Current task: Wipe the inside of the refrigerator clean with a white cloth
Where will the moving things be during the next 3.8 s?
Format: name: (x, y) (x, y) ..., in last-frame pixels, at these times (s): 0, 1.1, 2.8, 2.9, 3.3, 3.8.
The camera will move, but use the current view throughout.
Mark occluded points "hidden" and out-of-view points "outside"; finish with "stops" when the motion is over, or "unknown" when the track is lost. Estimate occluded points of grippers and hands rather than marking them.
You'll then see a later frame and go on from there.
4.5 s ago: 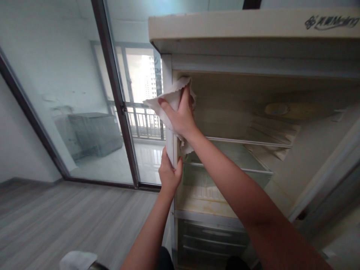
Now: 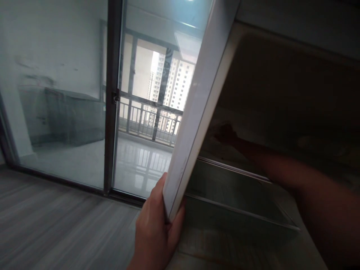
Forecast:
white cloth: hidden (215, 150) hidden hidden hidden (223, 173)

